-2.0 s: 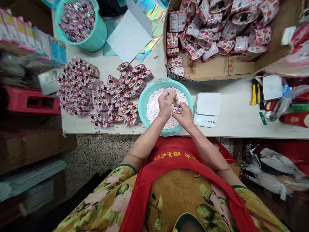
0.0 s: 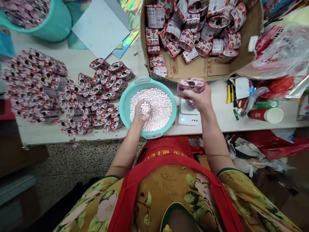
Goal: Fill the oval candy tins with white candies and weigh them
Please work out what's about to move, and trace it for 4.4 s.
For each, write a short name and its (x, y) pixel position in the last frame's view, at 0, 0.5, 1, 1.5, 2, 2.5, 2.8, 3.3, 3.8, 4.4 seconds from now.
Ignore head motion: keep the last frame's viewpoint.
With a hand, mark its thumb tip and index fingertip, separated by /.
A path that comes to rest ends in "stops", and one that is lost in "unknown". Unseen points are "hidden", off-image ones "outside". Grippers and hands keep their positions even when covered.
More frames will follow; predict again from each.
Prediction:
oval strawberry-print candy tin: (190, 103) (190, 103) (190, 103) (190, 103) (190, 103) (190, 103) (190, 103) (191, 100) (159, 115) (163, 116)
oval strawberry-print candy tin: (191, 86) (154, 111) (153, 109) (154, 108) (156, 108) (159, 108) (168, 110) (207, 104) (194, 103) (194, 103)
left hand: (145, 99)/(147, 104) (134, 92)/(141, 100) (140, 89)/(142, 98) (143, 87)/(146, 97) (143, 89)/(146, 98) (147, 87)/(153, 95) (147, 86)/(151, 91) (190, 103)/(187, 104) (149, 99)/(153, 107) (153, 103)/(154, 104)
right hand: (188, 87)/(192, 77) (148, 116)/(149, 107) (149, 114)/(150, 106) (151, 112)/(152, 106) (152, 110)/(153, 105) (152, 110)/(157, 104) (165, 115)/(172, 106) (202, 104)/(210, 102) (155, 119)/(160, 114) (161, 124)/(165, 115)

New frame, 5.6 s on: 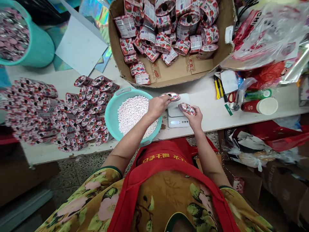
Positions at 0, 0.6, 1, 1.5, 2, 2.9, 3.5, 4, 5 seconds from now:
oval strawberry-print candy tin: (187, 109) (181, 106) (181, 106) (181, 106) (181, 106) (181, 106) (165, 102) (158, 126) (148, 122)
oval strawberry-print candy tin: (171, 97) (153, 130) (144, 126) (144, 125) (145, 126) (169, 129) (183, 107) (179, 107) (179, 107)
left hand: (171, 102)/(171, 103) (147, 128)/(147, 130) (136, 123)/(138, 123) (137, 124)/(140, 124) (136, 124)/(137, 123) (156, 111)/(156, 114) (166, 106)/(165, 106) (145, 114)/(151, 120) (142, 127)/(142, 126)
right hand: (184, 113)/(190, 107) (151, 137)/(154, 128) (142, 132)/(147, 123) (139, 131)/(144, 123) (140, 132)/(145, 124) (163, 136)/(168, 126) (179, 111)/(185, 106) (155, 131)/(158, 124) (144, 129)/(149, 119)

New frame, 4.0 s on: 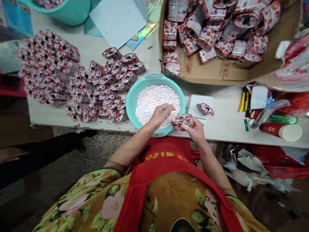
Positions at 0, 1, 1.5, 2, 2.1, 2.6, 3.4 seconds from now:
oval strawberry-print candy tin: (182, 121) (173, 115) (91, 123) hidden hidden hidden hidden
oval strawberry-print candy tin: (205, 110) (205, 110) (205, 110) (205, 110) (206, 107) (173, 114) (205, 109)
left hand: (176, 106)/(177, 113) (168, 119)/(167, 118) (101, 122)/(94, 126) (115, 106)/(115, 112) (129, 104)/(128, 109) (170, 93)/(176, 102) (173, 100)/(174, 104)
right hand: (180, 126)/(182, 119) (168, 120)/(173, 112) (214, 111)/(220, 108) (201, 114)/(212, 109) (202, 111)/(209, 108) (174, 118)/(177, 113) (201, 113)/(210, 106)

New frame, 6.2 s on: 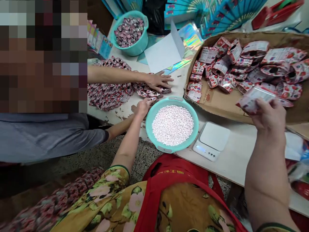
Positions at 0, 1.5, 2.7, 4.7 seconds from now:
oval strawberry-print candy tin: (258, 100) (180, 133) (183, 130) (218, 135)
oval strawberry-print candy tin: hidden (229, 102) (229, 102) (228, 94)
left hand: (153, 100)/(152, 101) (180, 120)/(177, 122) (189, 115)/(184, 122) (168, 107)/(171, 112)
right hand: (251, 98)/(257, 94) (174, 136)/(178, 131) (178, 134)/(182, 127) (225, 89)/(234, 88)

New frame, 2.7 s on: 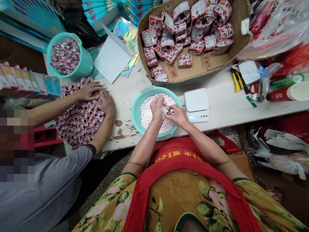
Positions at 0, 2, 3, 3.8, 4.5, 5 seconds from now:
oval strawberry-print candy tin: (169, 111) (198, 97) stops
oval strawberry-print candy tin: (185, 61) (183, 58) (161, 114) (169, 113) (170, 118) (173, 115)
left hand: (162, 92)/(163, 101) (144, 100)/(149, 102) (150, 97)/(153, 105) (164, 95)/(162, 103) (174, 103)/(170, 106) (164, 90)/(162, 96)
right hand: (166, 115)/(166, 108) (180, 57)/(187, 53) (161, 118)/(160, 111) (166, 117)/(166, 111) (166, 119)/(168, 114) (166, 118)/(170, 112)

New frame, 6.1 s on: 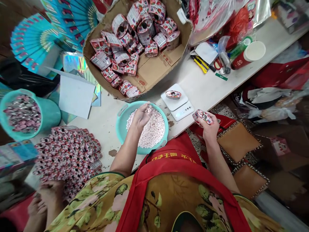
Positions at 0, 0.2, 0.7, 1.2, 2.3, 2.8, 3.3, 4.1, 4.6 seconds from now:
oval strawberry-print candy tin: (173, 95) (173, 95) (173, 95) (174, 94) (110, 124) (111, 126) stops
oval strawberry-print candy tin: (203, 117) (205, 120) (200, 123) (195, 110) (176, 94) stops
oval strawberry-print candy tin: (132, 92) (132, 92) (132, 92) (132, 92) (132, 92) (133, 94) (153, 117) (160, 121) (148, 126)
left hand: (150, 103)/(149, 103) (152, 120)/(152, 118) (170, 98)/(167, 102) (176, 98)/(173, 97) (101, 111)/(107, 117) (135, 91)/(133, 87) (148, 121)/(146, 122) (144, 120)/(144, 123) (129, 118)/(133, 120)
right hand: (199, 118)/(205, 113) (199, 121)/(206, 116) (195, 123)/(201, 118) (191, 112)/(196, 107) (184, 100)/(189, 95) (155, 112)/(155, 110) (149, 127)/(151, 113) (155, 127)/(159, 118) (147, 131)/(145, 124)

